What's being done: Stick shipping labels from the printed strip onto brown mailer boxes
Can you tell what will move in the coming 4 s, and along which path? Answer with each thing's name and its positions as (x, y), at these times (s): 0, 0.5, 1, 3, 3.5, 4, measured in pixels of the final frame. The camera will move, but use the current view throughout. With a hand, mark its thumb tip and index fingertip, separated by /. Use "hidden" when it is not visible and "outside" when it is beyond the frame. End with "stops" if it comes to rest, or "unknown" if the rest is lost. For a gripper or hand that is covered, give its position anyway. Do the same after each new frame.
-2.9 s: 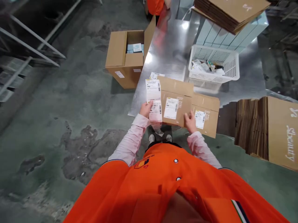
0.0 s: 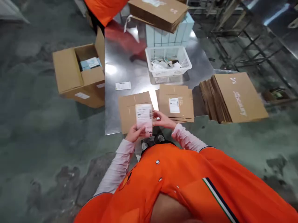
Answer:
strip of printed shipping labels: (144, 120) (141, 131) (144, 137) hidden (128, 119) (126, 130)
flat brown mailer box: (134, 111) (134, 111) (134, 111) (134, 104) (173, 104) (175, 104)
left hand: (145, 127)/(143, 124) (139, 125)/(139, 130) (147, 146)/(145, 146) unknown
right hand: (153, 121)/(154, 113) (138, 126)/(140, 125) (133, 111)/(133, 103) (144, 112)/(146, 108) (158, 114)/(163, 106) (126, 127)/(128, 124)

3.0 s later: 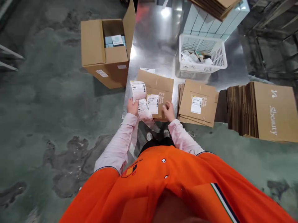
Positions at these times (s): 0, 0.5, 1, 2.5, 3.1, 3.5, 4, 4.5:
strip of printed shipping labels: hidden (153, 109) (148, 119) (139, 98) (152, 117) (148, 118) (147, 121) (134, 125)
flat brown mailer box: (155, 94) (197, 103) (199, 105) (199, 105) hidden hidden hidden hidden
flat brown mailer box: hidden (150, 100) (150, 100) (164, 91) (196, 103) stops
right hand: (165, 105)/(168, 101) (182, 111)/(187, 103) (149, 116)/(150, 114) (179, 107)/(181, 103) (150, 120)/(151, 115) (147, 116)/(149, 112) (149, 104)/(150, 104) (143, 127)/(139, 119)

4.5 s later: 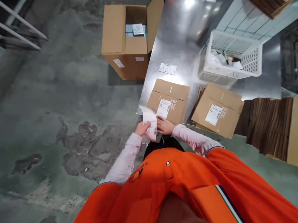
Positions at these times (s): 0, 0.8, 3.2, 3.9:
strip of printed shipping labels: (149, 123) (165, 105) (161, 107) (163, 125)
flat brown mailer box: (169, 102) (223, 108) hidden (210, 105)
flat brown mailer box: hidden (179, 103) (223, 111) (234, 118)
left hand: (151, 118)/(151, 119) (169, 108)/(165, 104) (164, 116)/(161, 108) (163, 119)/(158, 124)
right hand: (158, 125)/(154, 116) (228, 118)/(239, 115) (225, 117)/(227, 115) (162, 119)/(164, 117)

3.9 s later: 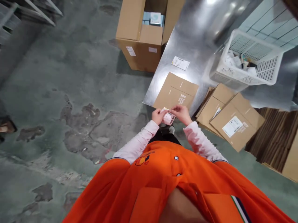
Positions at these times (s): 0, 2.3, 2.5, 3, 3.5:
strip of printed shipping labels: (168, 116) (174, 95) (171, 82) (197, 109) (174, 117)
flat brown mailer box: (177, 94) (195, 97) (215, 81) (248, 123) (239, 119)
left hand: (168, 111)/(162, 115) (173, 98)/(172, 98) (177, 92)/(174, 90) (200, 116)/(198, 112) (176, 116)/(173, 115)
right hand: (168, 110)/(170, 110) (177, 117)/(180, 106) (191, 117)/(200, 103) (209, 120)/(206, 120) (175, 115)/(174, 112)

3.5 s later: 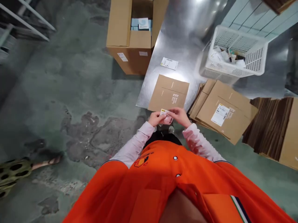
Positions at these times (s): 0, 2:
strip of printed shipping labels: (166, 116) (165, 98)
left hand: (167, 115)/(165, 114) (165, 107)/(164, 101)

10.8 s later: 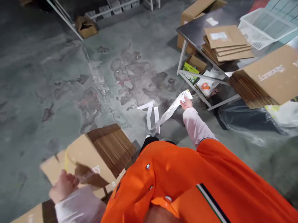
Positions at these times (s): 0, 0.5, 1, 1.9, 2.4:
strip of printed shipping labels: (179, 102) (164, 66) (182, 26) outside outside
bundle of flat boxes with yellow strap: hidden (107, 45) outside outside outside
right hand: (184, 96)/(184, 96) (165, 63)/(164, 65) (184, 24)/(181, 27) (202, 26)/(203, 29) (205, 22)/(208, 19)

